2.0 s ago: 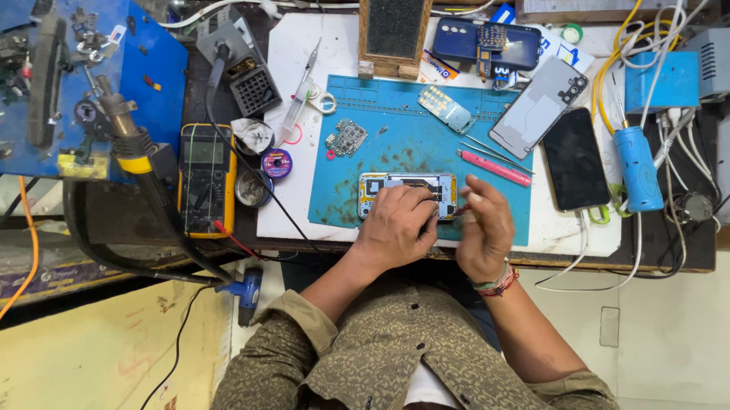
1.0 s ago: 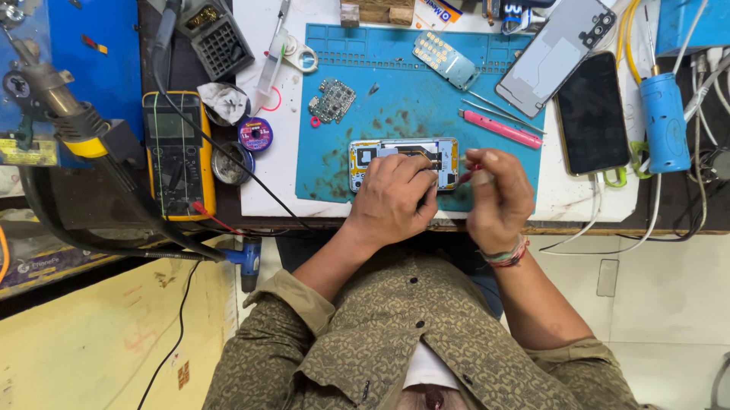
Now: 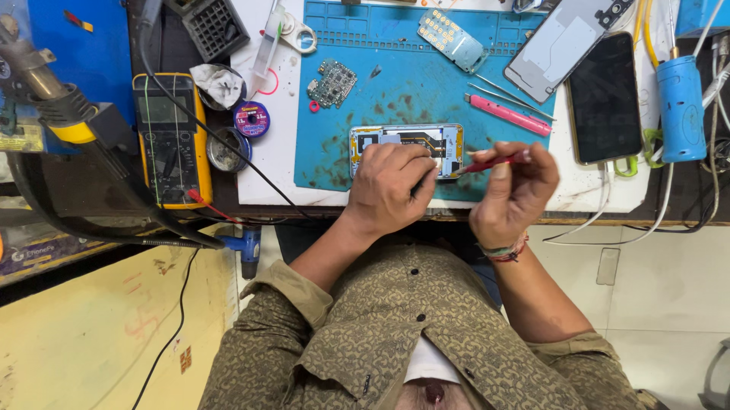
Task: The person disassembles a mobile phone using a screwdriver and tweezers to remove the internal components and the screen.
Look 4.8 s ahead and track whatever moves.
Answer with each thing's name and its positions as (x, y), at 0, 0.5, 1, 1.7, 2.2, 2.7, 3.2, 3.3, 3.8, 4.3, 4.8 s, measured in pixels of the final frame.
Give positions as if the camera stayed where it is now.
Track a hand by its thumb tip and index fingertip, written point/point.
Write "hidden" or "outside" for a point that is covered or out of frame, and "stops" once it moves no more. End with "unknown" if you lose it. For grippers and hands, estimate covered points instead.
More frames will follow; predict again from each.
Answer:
red precision screwdriver: (493, 162) (450, 176) (454, 162) (460, 166) (463, 166) (469, 168) (487, 151) (488, 151) (473, 156) (449, 152) (459, 147)
right hand: (502, 166)/(535, 144) (451, 179)/(448, 177) (455, 170)/(456, 161) (459, 173)/(461, 163) (461, 171)/(469, 160) (485, 172)/(482, 157) (499, 157)/(530, 127) (501, 153)/(532, 125) (474, 163)/(494, 145) (454, 157)/(452, 149) (474, 149)/(470, 128)

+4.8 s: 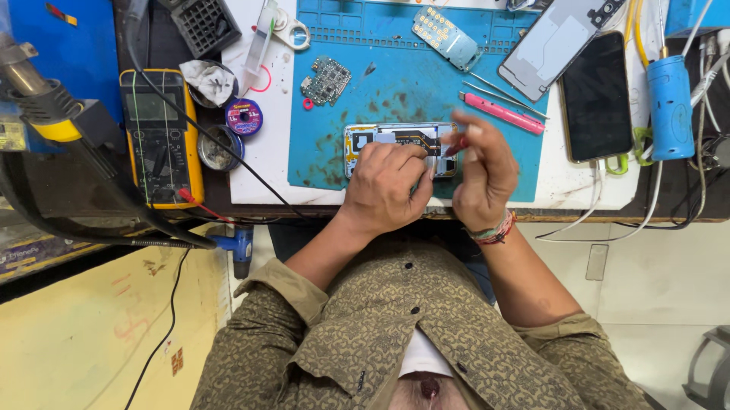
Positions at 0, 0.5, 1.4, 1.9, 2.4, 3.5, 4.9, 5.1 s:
red precision screwdriver: (459, 143) (464, 136) (466, 138) (481, 139) (488, 113) (636, 105) (552, 98) (528, 87)
left hand: (429, 173)/(421, 170) (436, 174)/(430, 168) (438, 175)/(433, 167) (438, 172)/(436, 158) (435, 171)/(432, 159) (436, 169)/(431, 159) (431, 155)/(420, 153) (431, 157)/(420, 154)
right hand: (473, 145)/(470, 125) (465, 145)/(472, 127) (458, 144)/(475, 122) (497, 141)/(520, 115) (499, 116)/(520, 93) (568, 121)/(638, 91) (541, 92)/(548, 88) (521, 86)/(540, 67)

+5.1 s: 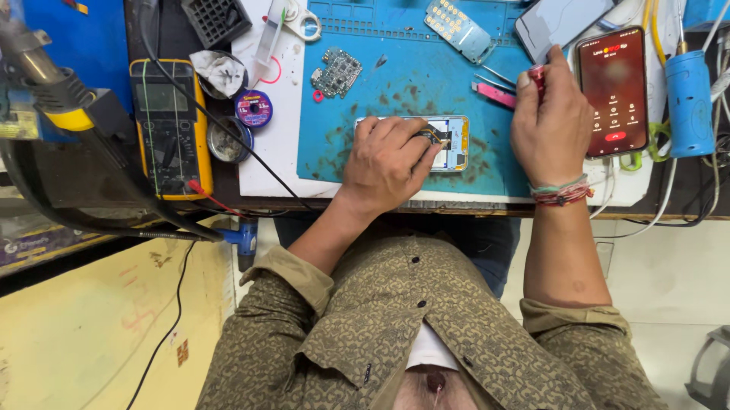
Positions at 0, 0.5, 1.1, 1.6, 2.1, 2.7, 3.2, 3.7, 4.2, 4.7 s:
opened light blue smartphone: (412, 143) (409, 144) (408, 141) (407, 142) (407, 144) (406, 145) (407, 143) (408, 142) (404, 93) (384, 92)
red precision screwdriver: (536, 77) (526, 123) (488, 113) (485, 116) (464, 114) (501, 108) (608, 137) (593, 147) (579, 156) (504, 121)
left hand: (436, 149)/(425, 146) (436, 153)/(425, 145) (444, 163)/(425, 138) (439, 161)/(424, 138) (436, 159)/(424, 141) (438, 157)/(426, 128) (424, 180)/(410, 121) (420, 170)/(414, 120) (405, 79)/(400, 63) (366, 65)/(367, 81)
right hand: (528, 76)/(548, 56) (508, 126)/(512, 111) (492, 118)/(524, 90) (491, 120)/(522, 97) (476, 120)/(476, 98) (519, 107)/(540, 85) (590, 124)/(626, 103) (580, 127)/(631, 85) (542, 141)/(567, 127) (499, 115)/(502, 105)

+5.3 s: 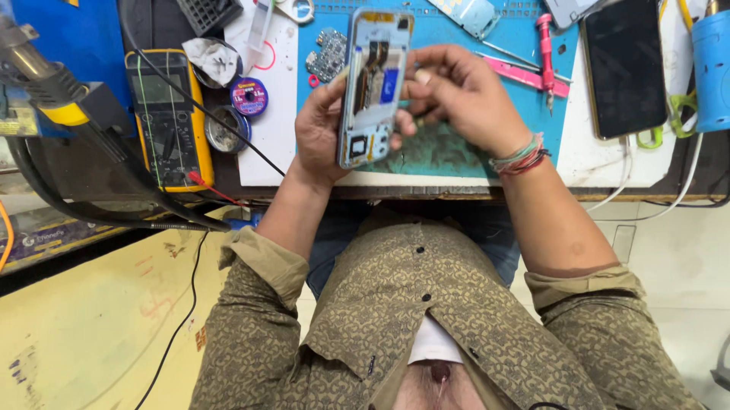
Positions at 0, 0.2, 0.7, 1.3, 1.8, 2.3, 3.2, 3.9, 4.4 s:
opened light blue smartphone: (375, 89) (380, 95) (400, 107) (410, 111) (416, 108) (410, 97) (397, 91) (383, 87) (371, 86)
left hand: (335, 73)/(407, 60) (384, 97)/(412, 65) (392, 122)/(424, 60) (405, 127)/(436, 68) (390, 130)/(430, 68) (388, 121)/(425, 59) (396, 101)/(419, 70) (395, 95)/(400, 81) (395, 88)/(393, 85)
right hand: (420, 81)/(411, 67) (445, 65)/(448, 45) (417, 104)/(456, 79) (432, 109)/(465, 85) (435, 105)/(464, 89) (436, 103)/(453, 92) (432, 102)/(454, 97) (434, 97)/(454, 96) (437, 95)/(446, 90)

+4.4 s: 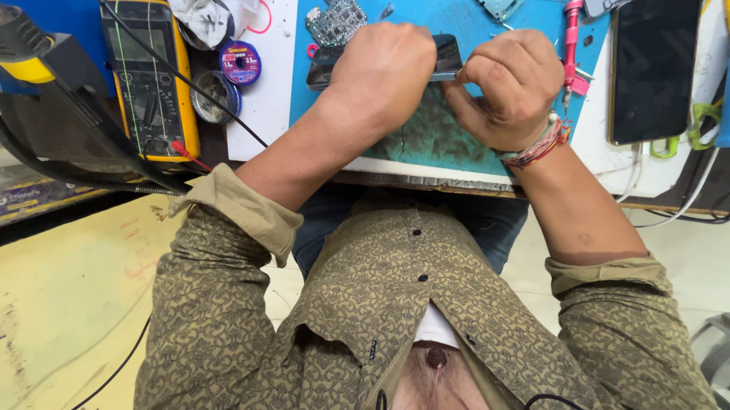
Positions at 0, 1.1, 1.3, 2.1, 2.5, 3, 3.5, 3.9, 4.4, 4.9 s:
opened light blue smartphone: (386, 63) (429, 66) (440, 84) (427, 91) (414, 100) (409, 92) (409, 95) (380, 82) (404, 87) (416, 100)
left hand: (410, 67)/(409, 63) (449, 87)/outside (453, 97)/(429, 23) (461, 100)/(480, 70) (462, 150)/(347, 54) (449, 148)/(367, 33) (453, 149)/(366, 35) (427, 143)/(322, 23) (424, 151)/(355, 30) (425, 169)/(372, 33)
right hand: (456, 80)/(468, 76) (470, 92)/(481, 43) (477, 106)/(488, 62) (496, 113)/(498, 92) (481, 134)/(481, 121) (464, 148)/(473, 136) (462, 140)/(466, 108) (453, 131)/(458, 104) (448, 157)/(453, 139) (438, 177)/(460, 161)

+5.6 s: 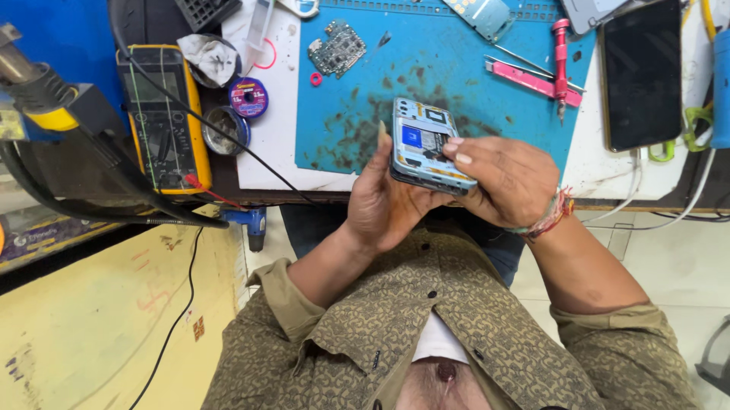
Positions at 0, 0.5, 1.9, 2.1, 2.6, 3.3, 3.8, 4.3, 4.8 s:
opened light blue smartphone: (431, 145) (400, 132) (404, 135) (393, 132) (385, 133) (387, 135) (386, 137) (380, 130) (385, 131)
metal tweezers: (536, 68) (536, 68) (536, 68) (536, 68) (536, 68) (522, 58) (543, 109) (586, 128) (546, 170)
left hand: (379, 135)/(439, 135) (410, 150)/(405, 112) (404, 162)/(403, 103) (393, 159)/(388, 97) (383, 156)/(383, 92) (368, 158)/(392, 99) (363, 160)/(391, 101) (356, 141)/(382, 99) (365, 144)/(385, 101)
right hand: (449, 175)/(461, 152) (466, 181)/(465, 153) (468, 162)/(489, 146) (527, 102)/(540, 86) (552, 80)/(539, 68) (561, 90)/(551, 79) (556, 105)/(598, 88) (529, 120)/(539, 118) (497, 165)/(529, 148)

